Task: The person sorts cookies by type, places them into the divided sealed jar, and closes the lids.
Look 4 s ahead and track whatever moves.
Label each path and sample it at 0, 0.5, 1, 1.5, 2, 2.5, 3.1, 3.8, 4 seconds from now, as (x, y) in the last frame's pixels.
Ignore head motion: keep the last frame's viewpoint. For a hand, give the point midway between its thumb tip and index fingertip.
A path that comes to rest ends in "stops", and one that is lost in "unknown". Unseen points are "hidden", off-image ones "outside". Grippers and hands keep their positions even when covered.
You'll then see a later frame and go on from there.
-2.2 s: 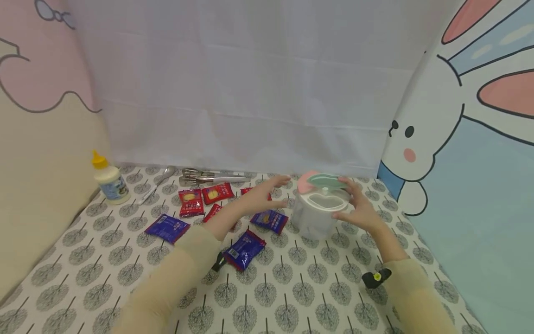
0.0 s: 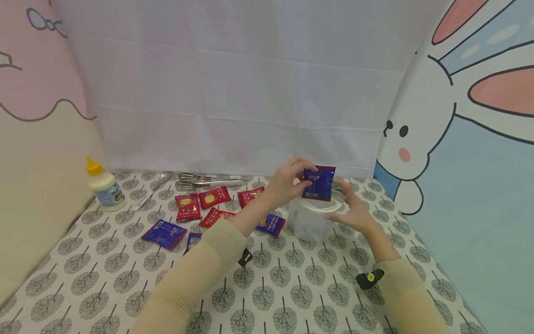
blue cookie packet: (318, 183) (315, 211) (311, 223) (311, 223) (311, 223) (311, 223) (311, 223) (311, 223) hidden
blue cookie packet: (270, 224) (270, 224) (270, 224) (263, 225) (261, 222) (275, 192) (315, 179) (320, 202) (316, 210)
left hand: (314, 177) (307, 202) (273, 211) (271, 218) (269, 218) (277, 185) (313, 174) (315, 199) (311, 204)

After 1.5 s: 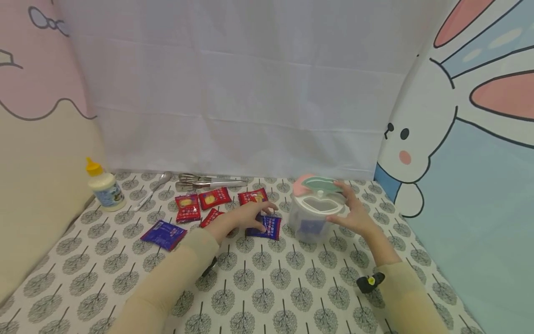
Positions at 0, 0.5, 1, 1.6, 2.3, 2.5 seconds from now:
blue cookie packet: (264, 226) (262, 224) (278, 194) (318, 181) (322, 204) (318, 212)
left hand: (271, 219) (269, 219) (278, 187) (314, 176) (316, 201) (312, 206)

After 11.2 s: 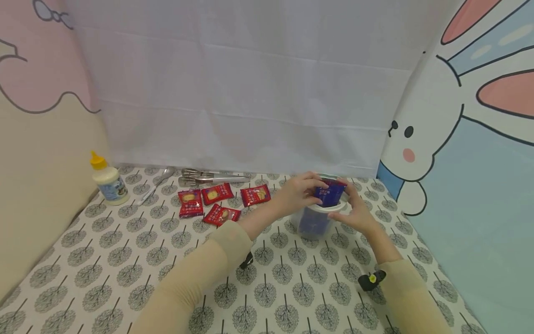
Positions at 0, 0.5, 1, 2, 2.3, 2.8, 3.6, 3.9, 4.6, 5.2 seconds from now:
clear divided jar with pastel flip lids: (318, 208) (318, 208) (318, 207) (317, 207) (317, 206) (314, 205) (302, 208) stops
blue cookie packet: (328, 193) (321, 210) (318, 215) hidden hidden hidden hidden hidden hidden hidden
left hand: (323, 196) (316, 208) (314, 207) (310, 203) (304, 193) (300, 192) (287, 204) (285, 194) (287, 196) (290, 205)
right hand: (332, 197) (333, 197) (333, 198) (329, 207) (331, 200) (328, 199) (320, 194) (318, 199) (311, 205) (320, 202)

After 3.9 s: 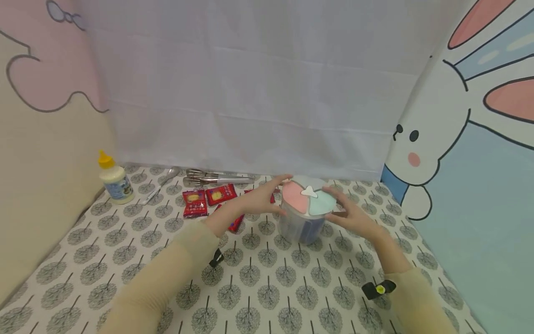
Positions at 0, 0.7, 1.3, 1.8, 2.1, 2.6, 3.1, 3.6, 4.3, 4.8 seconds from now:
left hand: (289, 196) (291, 198) (295, 207) (293, 201) (294, 205) (297, 205) (296, 204) (296, 192) (296, 191) (264, 188)

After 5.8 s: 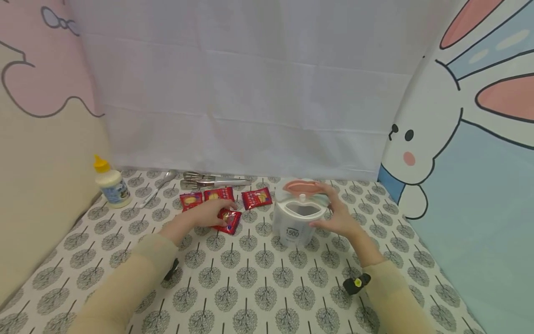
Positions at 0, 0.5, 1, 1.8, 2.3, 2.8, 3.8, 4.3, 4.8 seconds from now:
red cookie packet: (225, 220) (233, 215) (257, 183) (307, 194) (297, 229) stops
red cookie packet: (191, 201) (191, 201) (191, 201) (191, 201) (191, 201) (192, 203) (192, 205) (204, 195) (238, 178)
left hand: (232, 217) (242, 209) (258, 180) (305, 194) (294, 213) (229, 196) (195, 205) (206, 196) (238, 177)

